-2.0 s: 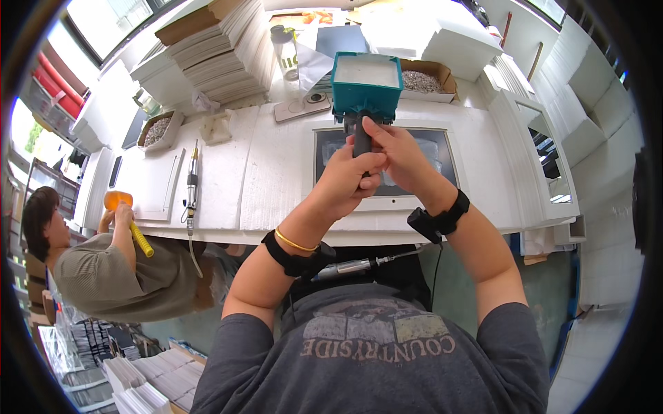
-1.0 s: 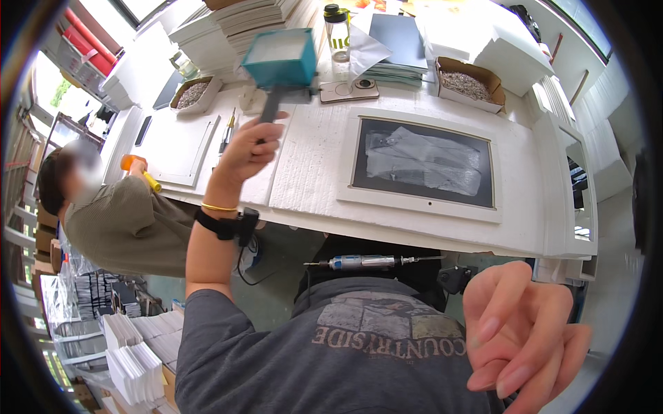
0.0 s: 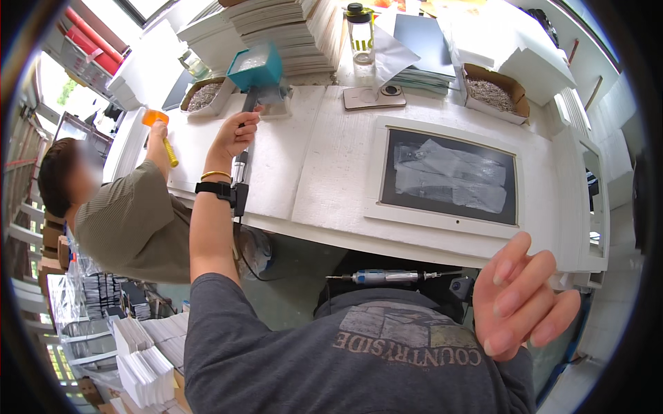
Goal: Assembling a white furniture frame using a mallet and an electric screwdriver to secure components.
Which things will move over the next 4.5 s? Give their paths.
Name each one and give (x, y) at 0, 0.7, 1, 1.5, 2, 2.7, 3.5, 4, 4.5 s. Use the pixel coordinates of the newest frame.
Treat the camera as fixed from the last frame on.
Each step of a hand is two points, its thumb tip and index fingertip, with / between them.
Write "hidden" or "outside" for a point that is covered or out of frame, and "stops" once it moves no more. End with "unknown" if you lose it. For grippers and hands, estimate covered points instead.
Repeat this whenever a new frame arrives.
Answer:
white backing panel: outside outside outside outside outside outside (482, 123) (468, 164) (468, 171)
left hand: (253, 113)/(262, 109) (249, 106)/(254, 114) (255, 85)/(237, 77) outside outside outside (424, 163)/(440, 157) (390, 193)/(412, 185) (382, 121)/(384, 113)
right hand: (493, 360)/(536, 340) (482, 304)/(495, 298) (532, 399)/(557, 372) (557, 295)/(581, 261) (502, 258)/(511, 249) (469, 275)/(475, 266) (569, 161)/(543, 145) (558, 186)/(549, 183) (545, 190)/(541, 187)

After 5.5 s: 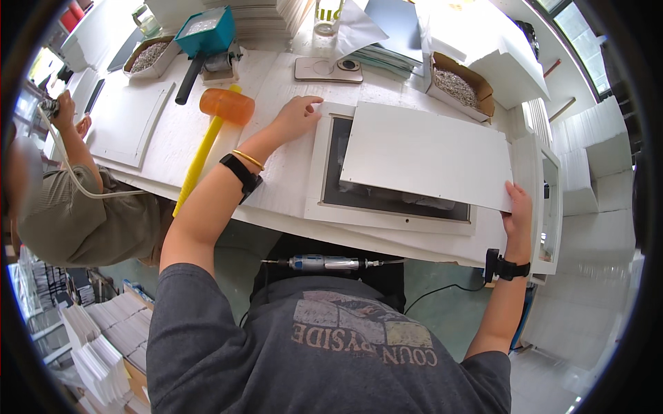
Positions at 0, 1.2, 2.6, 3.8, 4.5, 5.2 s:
white backing panel: (430, 155) (403, 166) (394, 167) (404, 175) (404, 180) (402, 182)
left hand: (317, 116)/(320, 102) (335, 150)/(328, 100) (339, 145)/(330, 109) (346, 139)/(352, 100) (439, 186)/(454, 148) (438, 180)/(454, 147)
right hand: (509, 182)/(504, 179) (482, 194)/(476, 190) (329, 203)/(340, 204) (408, 218)/(419, 207) (405, 220)/(418, 209) (448, 231)/(467, 222)

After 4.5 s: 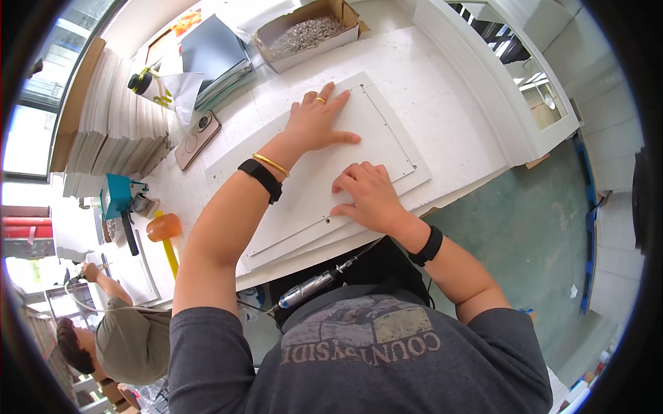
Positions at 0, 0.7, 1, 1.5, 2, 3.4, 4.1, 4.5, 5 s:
white backing panel: (316, 171) (319, 171) (323, 171) (332, 174) (328, 172) (318, 171) stops
orange mallet with yellow handle: (167, 240) (167, 240) (167, 240) (167, 240) (167, 240) (170, 240) (445, 178) (451, 195) (449, 193)
left hand: (357, 144)/(346, 92) (354, 138)/(347, 91) (356, 139)/(350, 92) (357, 137)/(352, 92) (358, 135)/(351, 91) (179, 240)/(172, 245) (365, 150)/(351, 115) (369, 147)/(354, 90) (367, 148)/(356, 89)
right hand: (337, 210)/(341, 192) (397, 184)/(410, 160) (408, 175)/(429, 169) (411, 173)/(433, 164) (413, 168)/(432, 160) (341, 231)/(353, 227) (411, 225)/(417, 227) (431, 229)/(435, 234) (435, 227)/(441, 239)

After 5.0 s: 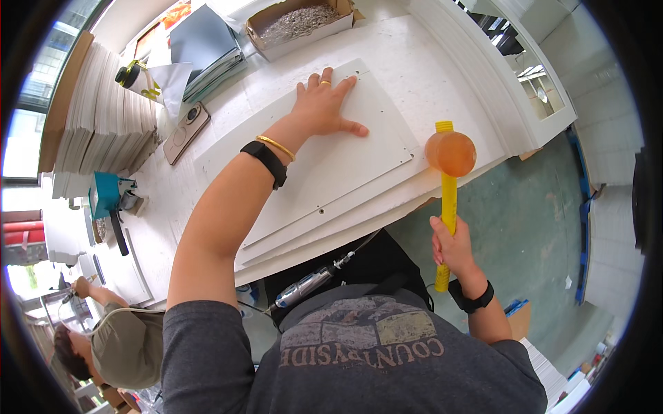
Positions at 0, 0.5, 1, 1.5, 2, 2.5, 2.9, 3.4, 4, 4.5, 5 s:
orange mallet with yellow handle: (449, 182) (451, 187) (447, 182) (454, 180) (448, 176) (441, 165) (414, 191) (383, 198) (372, 197) (316, 230) (282, 245)
left hand: (362, 136)/(351, 77) (362, 131)/(352, 74) (364, 130)/(352, 72) (364, 129)/(353, 71) (362, 128)/(353, 71) (364, 128)/(354, 71) (367, 128)/(351, 70) (364, 124)/(352, 72) (287, 181)/(282, 118) (293, 176)/(289, 117) unknown
right hand: (434, 217)/(440, 229) (446, 219)/(441, 233) (450, 210)/(442, 225) (455, 212)/(450, 226) (456, 205)/(453, 223) (456, 198)/(451, 221) (439, 214)/(441, 233) (404, 220)/(414, 236) (404, 219)/(414, 237) (359, 244)/(375, 254) (318, 258)/(341, 267)

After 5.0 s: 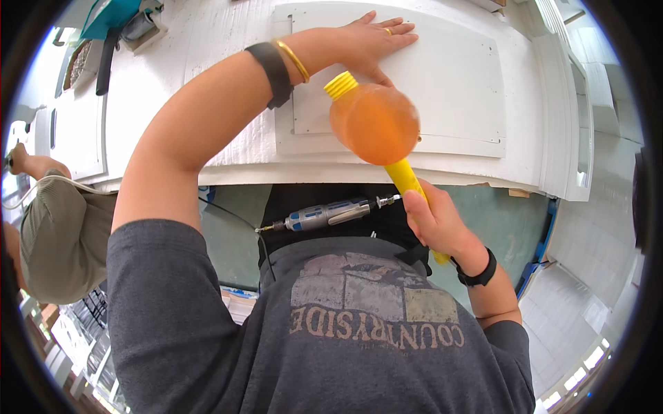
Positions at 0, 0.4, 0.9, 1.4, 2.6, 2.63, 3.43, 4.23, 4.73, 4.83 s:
orange mallet with yellow handle: (394, 157) (352, 156) (511, 68) (450, 40) (336, 12) (335, 10) (494, 60) (334, 21) (351, 20) (358, 58)
right hand: (406, 190)/(404, 208) (370, 183)/(379, 199) (514, 91)/(500, 105) (462, 62)/(462, 84) (346, 24)/(368, 48) (345, 24)/(368, 48) (501, 87)/(491, 108) (347, 34)/(358, 63) (371, 62)/(367, 100) (384, 117)/(379, 148)

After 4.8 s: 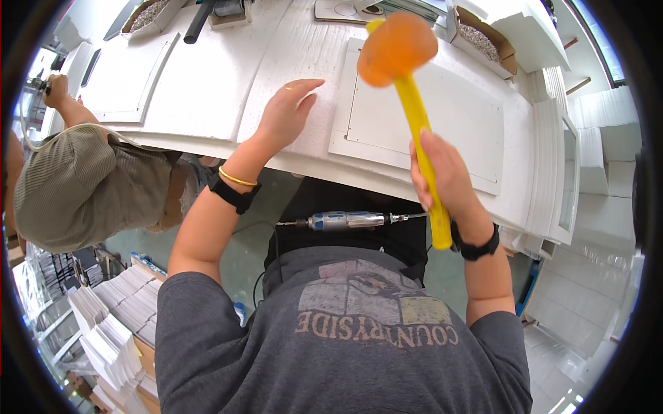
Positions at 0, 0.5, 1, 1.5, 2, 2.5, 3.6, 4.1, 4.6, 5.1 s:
orange mallet with yellow handle: (409, 93) (382, 141) (240, 81) (242, 91) (237, 70) stops
blue and silver power screwdriver: (347, 220) (347, 220) (347, 220) (347, 220) (363, 219) (499, 251) (514, 222) (526, 217) (548, 218) (558, 215)
handful of small screws: hidden hidden hidden hidden hidden hidden (477, 48) (464, 25) (453, 20) (481, 45)
left hand: (314, 99)/(322, 83) (290, 129)/(294, 121) (268, 104)/(263, 97) (256, 112)/(243, 92) (364, 232)/(361, 216) (503, 264)/(517, 240) (475, 52)/(477, 50) (473, 28)/(469, 29) (458, 13)/(462, 15) (491, 40)/(492, 47)
right hand: (426, 133)/(414, 158) (396, 180)/(396, 200) (320, 226)/(318, 197) (390, 240)/(390, 244) (401, 248)/(398, 251) (466, 275)/(480, 229) (510, 215)/(514, 207) (521, 205)/(526, 198) (547, 211)/(555, 206) (557, 210)/(566, 205)

